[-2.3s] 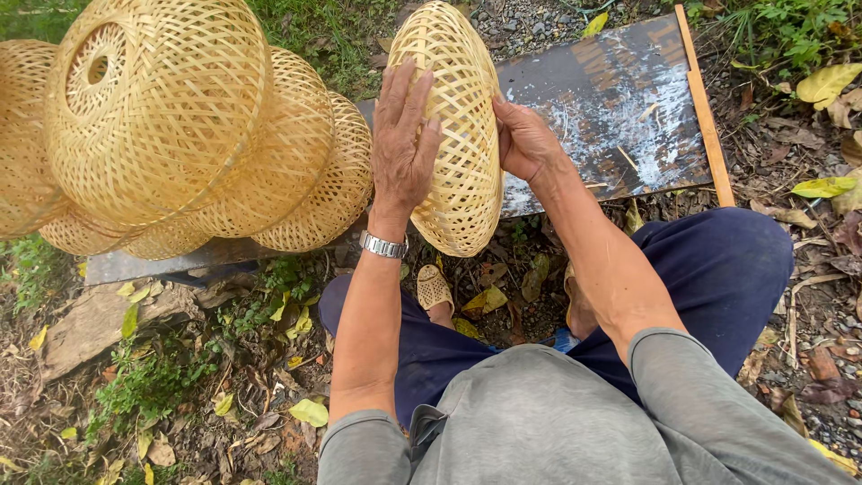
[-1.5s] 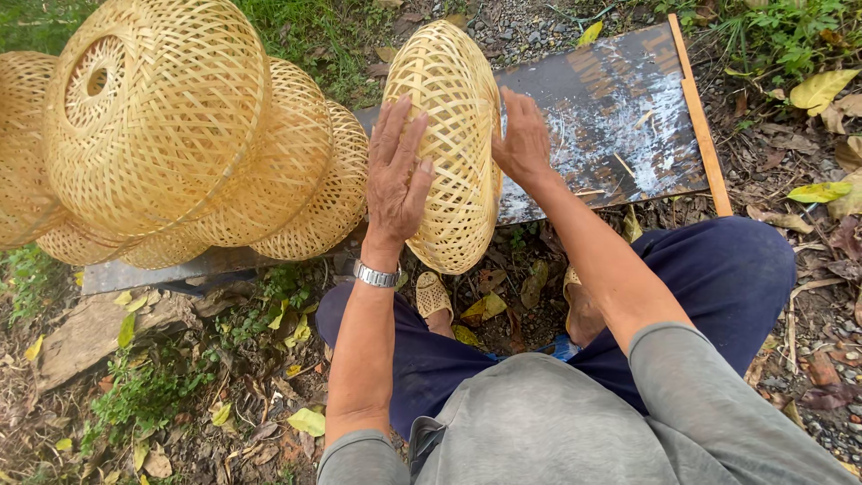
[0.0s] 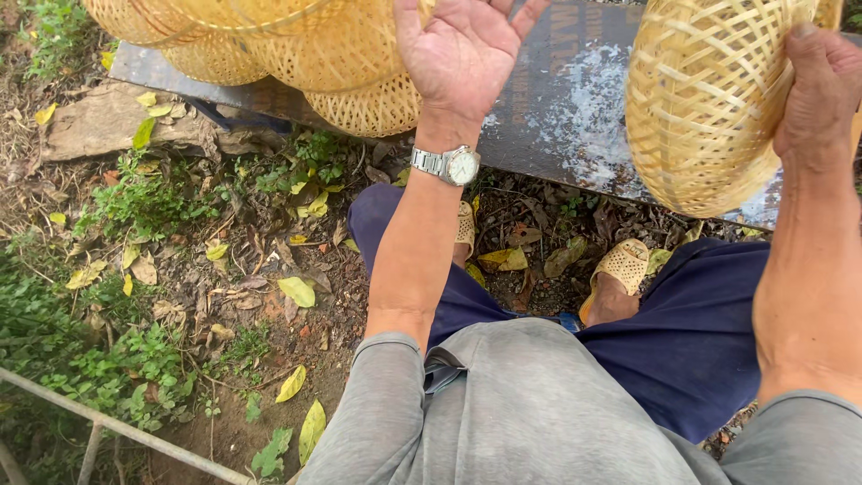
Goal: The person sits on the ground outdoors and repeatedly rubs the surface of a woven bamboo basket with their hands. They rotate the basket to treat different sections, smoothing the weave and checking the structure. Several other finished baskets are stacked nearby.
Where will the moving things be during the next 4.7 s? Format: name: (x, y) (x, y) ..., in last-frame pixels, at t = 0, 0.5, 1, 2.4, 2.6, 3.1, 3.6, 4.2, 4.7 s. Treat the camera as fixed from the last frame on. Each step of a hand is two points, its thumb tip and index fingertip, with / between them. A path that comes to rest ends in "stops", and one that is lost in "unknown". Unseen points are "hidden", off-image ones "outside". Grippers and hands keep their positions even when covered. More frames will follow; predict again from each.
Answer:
round woven bamboo basket: (721, 88) (716, 96) (735, 97) (650, 81) (642, 90) (604, 66) (628, 63) (633, 60) (619, 79)
right hand: (797, 49)/(774, 54) (823, 46)/(792, 57) outside/(834, 62) (780, 76)/(711, 82) (776, 61)/(711, 74) (696, 52)/(662, 39) (692, 60)/(649, 41) (686, 62)/(653, 48) (665, 70)/(638, 56)

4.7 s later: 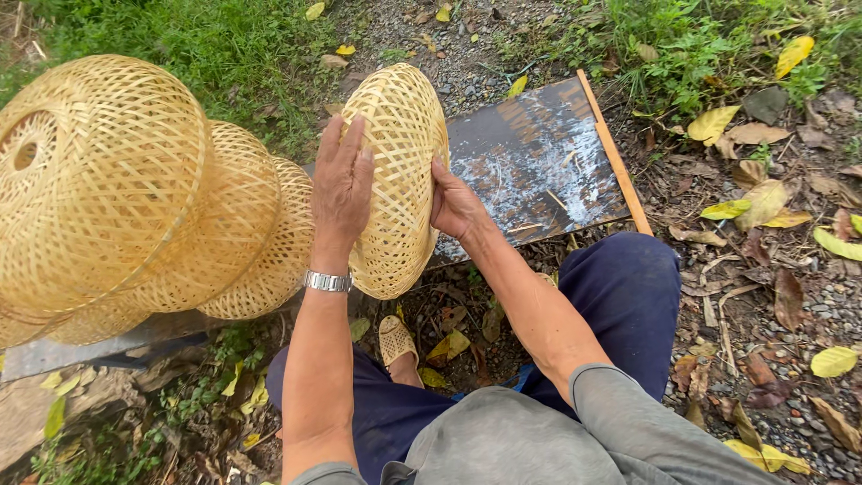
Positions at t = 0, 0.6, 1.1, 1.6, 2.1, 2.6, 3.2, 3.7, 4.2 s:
round woven bamboo basket: (397, 182) (398, 187) (397, 183) (402, 181) (385, 180) (374, 180) (378, 169) (383, 167) (385, 167)
left hand: (368, 153)/(358, 119) (372, 156)/(351, 124) (372, 157)/(352, 124) (381, 164)/(362, 128) (357, 161)/(338, 126) (339, 162)/(318, 131) (350, 136)/(314, 102) (356, 136)/(323, 105) (355, 131)/(326, 102)
right hand: (433, 158)/(413, 157) (438, 164)/(416, 162) (443, 155)/(417, 157) (451, 156)/(411, 158) (439, 152)/(401, 150) (440, 159)/(414, 166) (427, 152)/(442, 142) (411, 124)/(419, 118) (412, 121)/(416, 97)

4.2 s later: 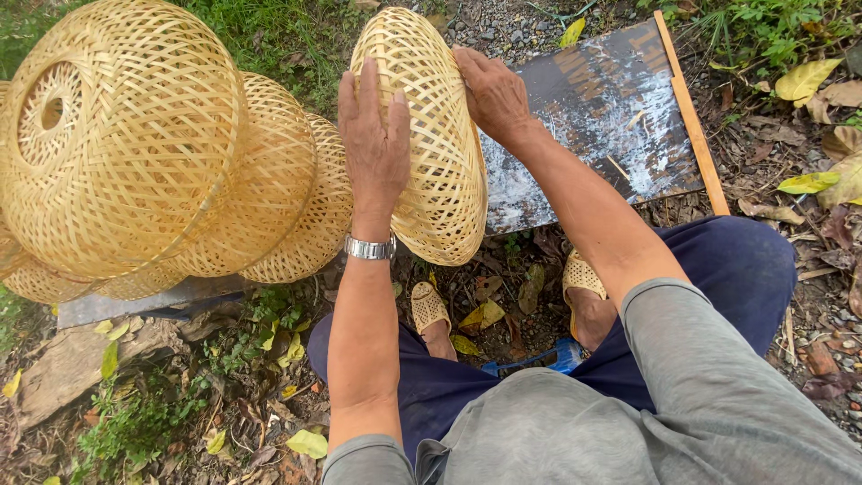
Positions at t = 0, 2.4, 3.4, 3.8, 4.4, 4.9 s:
round woven bamboo basket: (428, 137) (429, 145) (444, 143) (436, 132) (453, 136) (401, 147)
left hand: (399, 98)/(366, 62) (397, 98)/(401, 85) (437, 118)/(398, 63) (441, 114)/(399, 57) (477, 159)/(441, 99) (383, 179)/(327, 137)
right hand: (459, 82)/(464, 53) (470, 108)/(456, 117) (483, 114)/(465, 124) (499, 120)/(471, 151) (481, 162)/(481, 166) (479, 139)/(483, 153)

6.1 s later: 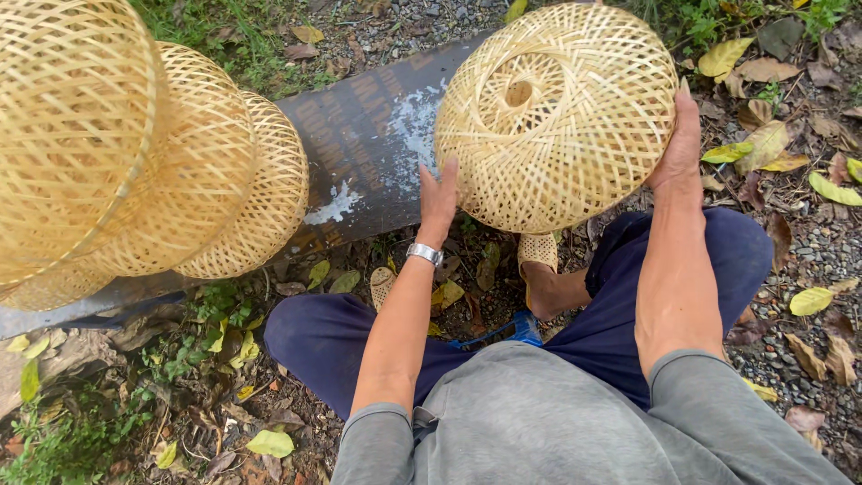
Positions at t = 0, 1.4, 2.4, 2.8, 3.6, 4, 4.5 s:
round woven bamboo basket: (555, 117) (466, 107) (460, 110) stops
flat wooden measuring stick: hidden (626, 83) (495, 28) (482, 37) (467, 38) (464, 38) hidden
left hand: (456, 152)/(419, 155) (403, 191)/(377, 190) (372, 194)/(360, 183) (369, 194)/(357, 183) (376, 195)/(362, 184) (378, 197)/(364, 187) (385, 200)/(365, 187)
right hand: (684, 86)/(647, 73) (648, 167)/(646, 163) outside outside outside outside (808, 3)/(807, 6)

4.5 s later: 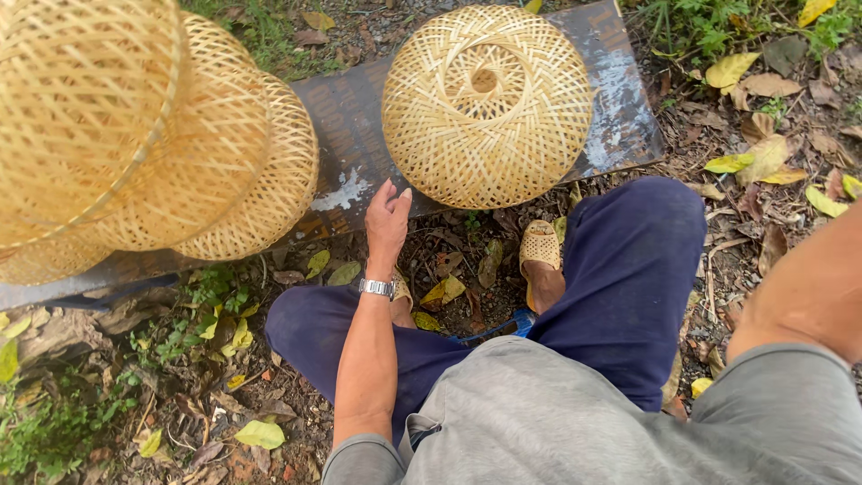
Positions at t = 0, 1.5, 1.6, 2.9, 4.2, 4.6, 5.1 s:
round woven bamboo basket: (488, 106) (489, 111) (485, 109) (440, 127) stops
left hand: (407, 193)/(386, 180) (401, 159)/(402, 163) (408, 157)/(408, 158) (358, 145)/(320, 121) (366, 150)/(329, 125) stops
right hand: (835, 30)/(834, 33) (640, 88)/(659, 64) (578, 81)/(603, 43) (497, 186)/(514, 147) (484, 189)/(498, 157) (487, 184)/(498, 157) (512, 128)/(520, 104)

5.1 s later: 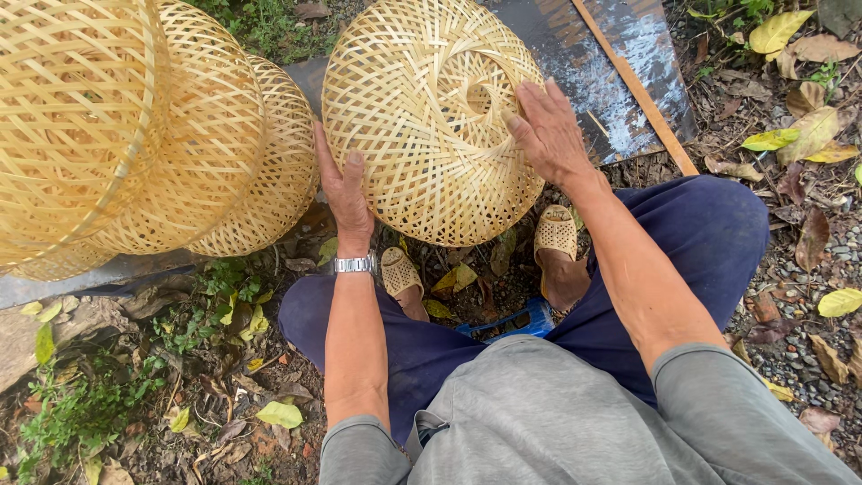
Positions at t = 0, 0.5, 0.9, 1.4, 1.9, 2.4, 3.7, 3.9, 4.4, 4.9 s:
round woven bamboo basket: (435, 119) (437, 116) (443, 113) (426, 112) (427, 109) (428, 107) (455, 120) (458, 121) stops
left hand: (356, 152)/(318, 123) (386, 147)/(322, 96) (405, 138)/(338, 83) (418, 110)/(343, 43) (409, 111)/(339, 45) (417, 116)/(347, 45) (444, 131)/(391, 45) (450, 128)/(397, 40) (459, 126)/(407, 38) (466, 130)/(417, 36)
right hand: (511, 117)/(524, 84) (527, 124)/(535, 88) (543, 110)/(537, 85) (526, 128)/(509, 106) (517, 123)/(492, 106) (509, 121)/(486, 111) (519, 71)/(504, 51) (505, 83)/(496, 53) (495, 90)/(495, 54) (510, 99)/(500, 58)

